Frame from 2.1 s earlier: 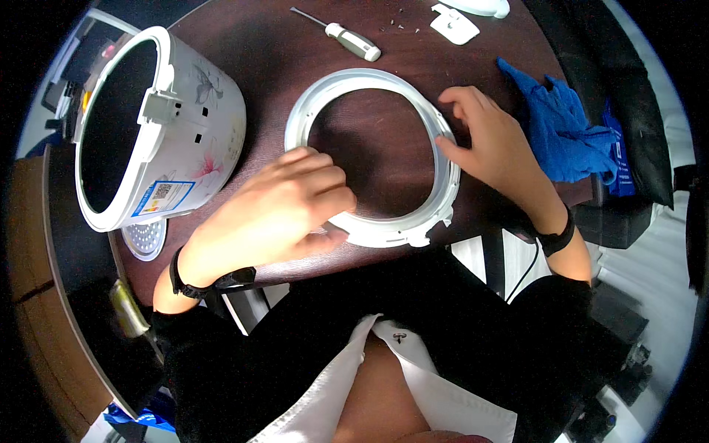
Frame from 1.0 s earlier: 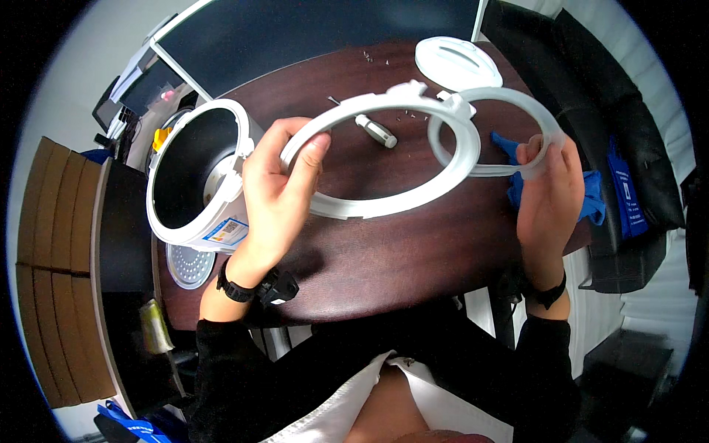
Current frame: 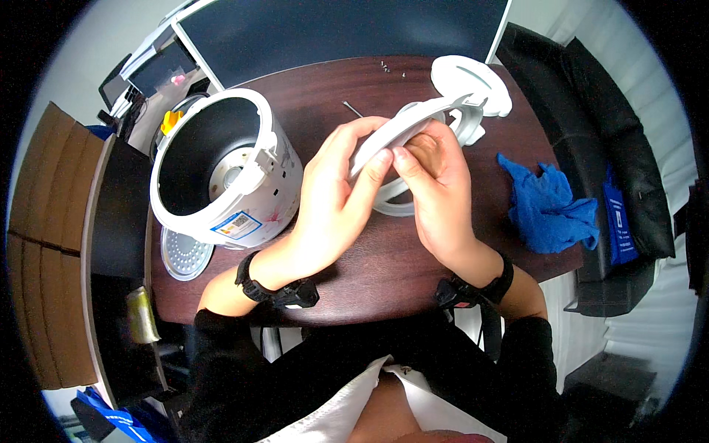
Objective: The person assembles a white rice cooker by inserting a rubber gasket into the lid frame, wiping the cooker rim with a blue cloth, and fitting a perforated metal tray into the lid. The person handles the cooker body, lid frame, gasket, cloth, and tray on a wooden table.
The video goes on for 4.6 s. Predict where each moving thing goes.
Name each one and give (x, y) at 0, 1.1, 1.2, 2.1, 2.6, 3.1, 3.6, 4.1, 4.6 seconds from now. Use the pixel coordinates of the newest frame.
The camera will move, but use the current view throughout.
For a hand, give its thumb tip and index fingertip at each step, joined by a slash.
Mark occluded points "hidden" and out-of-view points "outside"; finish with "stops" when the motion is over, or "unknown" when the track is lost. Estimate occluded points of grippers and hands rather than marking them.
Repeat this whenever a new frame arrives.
white plastic lid frame ring: (410, 127) (410, 158) (412, 156) (404, 142) (403, 144) (399, 149) (408, 145) (409, 151) (394, 161)
translucent gray rubber gasket: (412, 164) (415, 153) (418, 155) (429, 167) (426, 167) (425, 168) (427, 167) (420, 169) (411, 172)
left hand: (389, 153)/(386, 125) (423, 225)/(419, 177) (421, 228)/(419, 190) (401, 212)/(402, 197) (391, 208)/(396, 196) (393, 226)/(405, 213) (407, 223)/(424, 196) (408, 223)/(434, 197) (400, 193)/(406, 177)
right hand: (395, 150)/(402, 121) (460, 147)/(432, 146) (465, 147)/(435, 151) (489, 123)/(446, 138) (480, 128)/(448, 146) (484, 125)/(455, 141) (485, 120)/(465, 138) (472, 129)/(457, 147) (437, 147)/(423, 152)

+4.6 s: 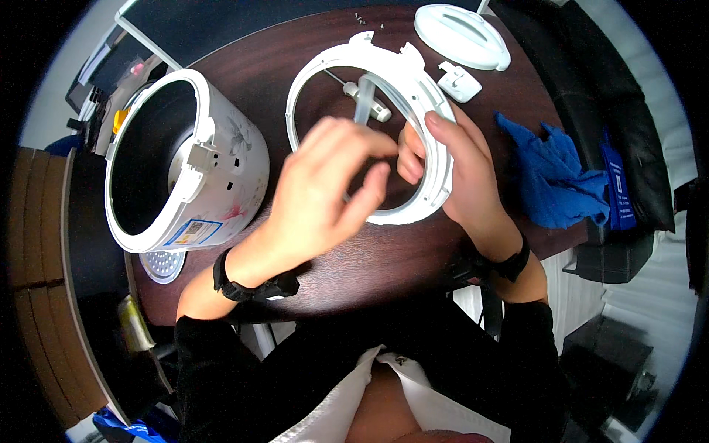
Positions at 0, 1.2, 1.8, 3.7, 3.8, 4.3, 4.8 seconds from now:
white plastic lid frame ring: (370, 131) (374, 155) (403, 172) (406, 194) (406, 193) (406, 197) (394, 202)
translucent gray rubber gasket: (393, 144) (389, 168) (419, 174) (406, 194) (406, 195) (406, 198) (394, 202)
left hand: (379, 173)/(386, 152) (356, 112)/(386, 77) (360, 146)/(361, 110) (355, 170)/(344, 161) (357, 168)/(348, 147) (358, 163)/(352, 147) (347, 165)/(345, 151)
right hand: (426, 111)/(407, 117) (443, 128)/(397, 125) (478, 120)/(450, 131) (449, 166)/(457, 151) (447, 160)/(457, 150) (447, 157)/(457, 156) (434, 164)/(448, 165)

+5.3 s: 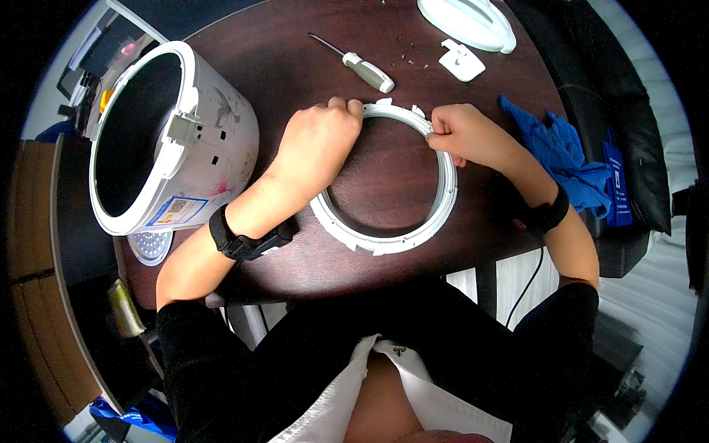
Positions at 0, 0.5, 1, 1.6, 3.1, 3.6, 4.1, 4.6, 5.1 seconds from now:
left hand: (342, 124)/(342, 116) (352, 120)/(338, 110) (345, 123)/(340, 112) (341, 206)/(337, 201) (353, 221)/(340, 213) (352, 220)/(340, 212) (353, 231)/(347, 223) (365, 252)/(359, 239) (384, 251)/(373, 237)
right hand: (428, 139)/(444, 144) (422, 132)/(443, 144) (429, 142)/(452, 145) (440, 190)/(444, 188) (435, 199)/(440, 203) (428, 214)/(432, 209) (423, 199)/(430, 203) (428, 228)/(432, 221) (426, 235)/(430, 228)

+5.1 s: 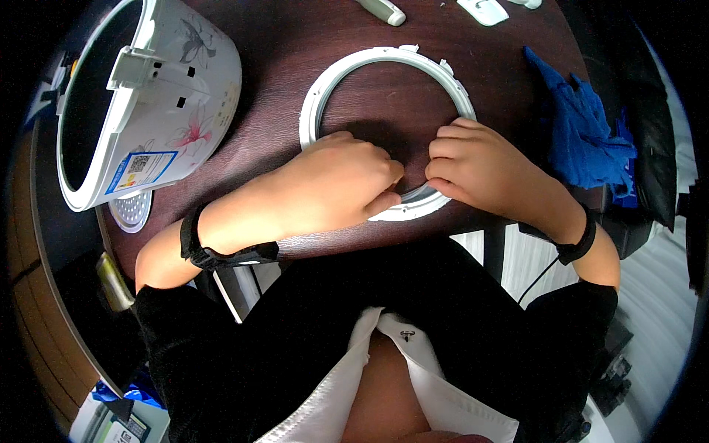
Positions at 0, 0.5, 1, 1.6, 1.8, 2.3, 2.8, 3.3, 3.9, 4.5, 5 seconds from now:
white plastic lid frame ring: (389, 133) (390, 137) (387, 140) (383, 143) (381, 144) (382, 145) (382, 149) (384, 152) (393, 137) (380, 147) (366, 163)
translucent gray rubber gasket: (389, 133) (390, 137) (387, 140) (383, 143) (381, 144) (382, 145) (382, 149) (384, 152) (393, 137) (380, 147) (366, 163)
left hand: (388, 205)/(375, 187) (385, 220)/(377, 196) (381, 220)/(368, 196) (380, 219)/(367, 201) (385, 215)/(372, 204) (380, 217)/(369, 211) (372, 233)/(363, 212) (362, 237)/(358, 217) (328, 196)/(338, 182) (318, 205)/(321, 183) (315, 199)/(305, 180)
right hand: (437, 188)/(442, 181) (438, 204)/(440, 193) (417, 216)/(420, 204) (407, 203)/(417, 200) (404, 204)/(415, 199) (402, 218)/(410, 207) (408, 229)/(412, 218) (410, 235)/(406, 219) (395, 240)/(371, 197) (384, 76)/(379, 69) (396, 94)/(401, 91)

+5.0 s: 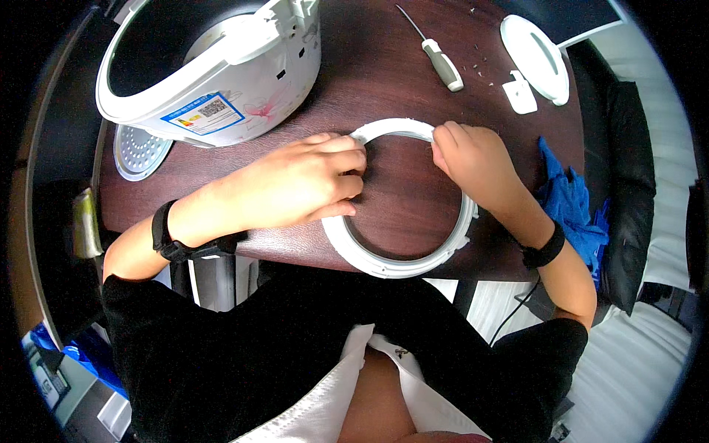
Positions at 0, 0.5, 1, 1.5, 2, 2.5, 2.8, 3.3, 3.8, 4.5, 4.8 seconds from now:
white plastic lid frame ring: (398, 197) (385, 209) (386, 208) (388, 209) (389, 210) (391, 210) (391, 209) (396, 207) (397, 205) stops
translucent gray rubber gasket: (398, 197) (385, 207) (386, 207) (388, 208) (389, 209) (391, 208) (391, 209) (396, 207) (397, 204) stops
left hand: (345, 215)/(342, 194) (348, 189)/(370, 178) (383, 170)/(405, 153) (405, 163)/(416, 151) (413, 170)/(416, 156) (404, 157)/(403, 147) (403, 157)/(406, 147) (409, 158)/(418, 145) (410, 143)/(407, 130) (366, 153)/(365, 130) (370, 144)/(371, 126)
right hand: (437, 146)/(442, 145) (438, 180)/(447, 176) (436, 180)/(447, 175) (435, 184)/(446, 181) (434, 184)/(450, 183) (443, 181)/(456, 178) (440, 178)/(454, 176) (450, 172)/(466, 174) (449, 165)/(466, 177) (410, 141)/(411, 129) (420, 135)/(419, 128)

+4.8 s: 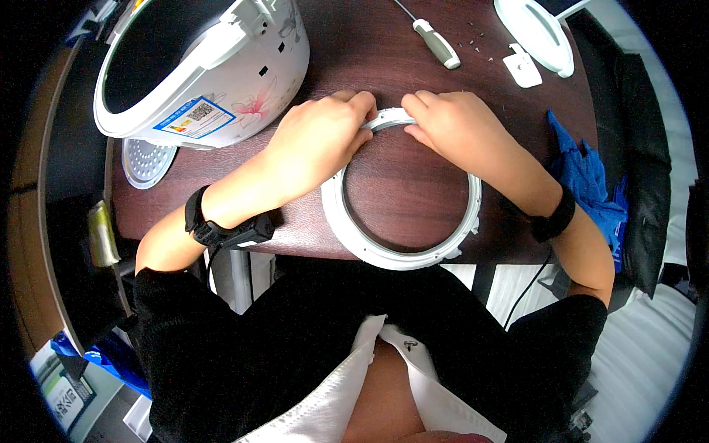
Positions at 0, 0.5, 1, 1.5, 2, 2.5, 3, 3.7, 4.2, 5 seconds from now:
white plastic lid frame ring: (401, 188) (387, 194) (387, 198) (388, 198) (391, 201) (391, 195) stops
translucent gray rubber gasket: (401, 187) (387, 193) (387, 197) (388, 197) (391, 199) (391, 194) stops
left hand: (367, 133)/(366, 115) (380, 122)/(381, 109) (380, 130)/(395, 121) (383, 143)/(410, 131) (391, 145)/(398, 130) (395, 131)/(389, 119) (396, 125)/(390, 111) (365, 137)/(367, 110) (361, 141)/(365, 115) (364, 144)/(367, 117)
right hand: (418, 120)/(416, 113) (426, 144)/(434, 136) (429, 148)/(431, 138) (431, 149)/(435, 140) (432, 148)/(439, 139) (433, 139)/(446, 134) (434, 130)/(444, 123) (401, 124)/(400, 115) (403, 133)/(407, 130) (392, 136)/(406, 125)

